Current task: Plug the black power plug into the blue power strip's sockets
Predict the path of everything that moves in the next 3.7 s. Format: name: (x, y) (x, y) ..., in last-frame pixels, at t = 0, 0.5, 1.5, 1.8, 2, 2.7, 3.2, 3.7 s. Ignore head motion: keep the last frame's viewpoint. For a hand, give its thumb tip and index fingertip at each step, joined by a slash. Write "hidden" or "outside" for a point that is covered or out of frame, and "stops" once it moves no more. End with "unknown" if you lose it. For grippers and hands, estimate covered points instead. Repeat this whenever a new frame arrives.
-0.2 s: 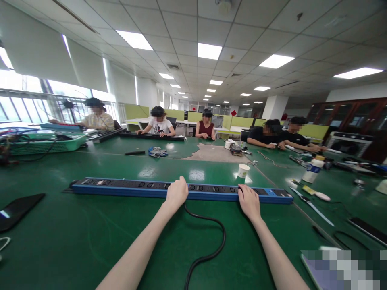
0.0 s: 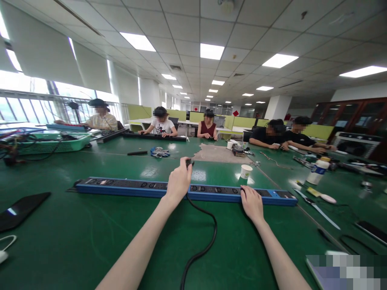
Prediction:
black power plug with cord: (189, 164) (205, 182) (212, 190) (212, 189) (214, 178) (223, 199) (231, 193) (231, 185)
left hand: (191, 167)/(188, 162) (207, 182)/(205, 184) (215, 194)/(212, 185) (213, 194)/(213, 186) (215, 184)/(214, 176) (215, 186)/(227, 186) (206, 180)/(209, 169) (191, 182)/(190, 179)
right hand: (244, 192)/(241, 187) (244, 192)/(241, 187) (244, 192)/(241, 187) (244, 192)/(241, 186) (244, 192)/(241, 186) (229, 191)/(223, 185) (229, 185)/(225, 181) (227, 179)/(231, 181)

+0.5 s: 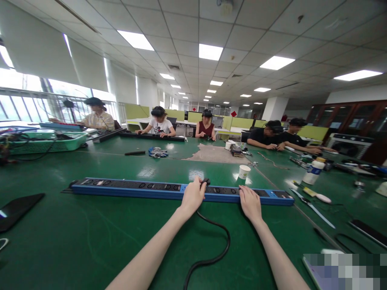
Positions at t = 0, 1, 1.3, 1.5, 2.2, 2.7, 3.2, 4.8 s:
black power plug with cord: (204, 183) (211, 190) (211, 190) (213, 178) (223, 199) (230, 193) (229, 186) hidden
left hand: (206, 183)/(204, 184) (214, 194)/(211, 186) (211, 194)/(211, 187) (213, 184)/(212, 176) (214, 186)/(226, 187) (205, 180)/(208, 170) (190, 183)/(188, 179) (186, 187)/(190, 186)
right hand: (242, 192)/(239, 187) (242, 192)/(239, 187) (242, 192)/(239, 187) (242, 192)/(239, 187) (228, 191)/(222, 185) (228, 185)/(224, 181) (226, 179)/(230, 181) unknown

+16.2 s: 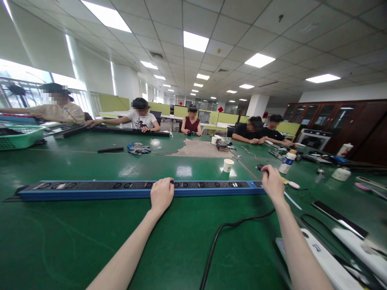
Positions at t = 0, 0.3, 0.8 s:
black power plug with cord: (261, 168) (263, 171) (272, 169)
right hand: (265, 173)/(261, 171) (269, 178)/(262, 171) (272, 172)/(270, 168)

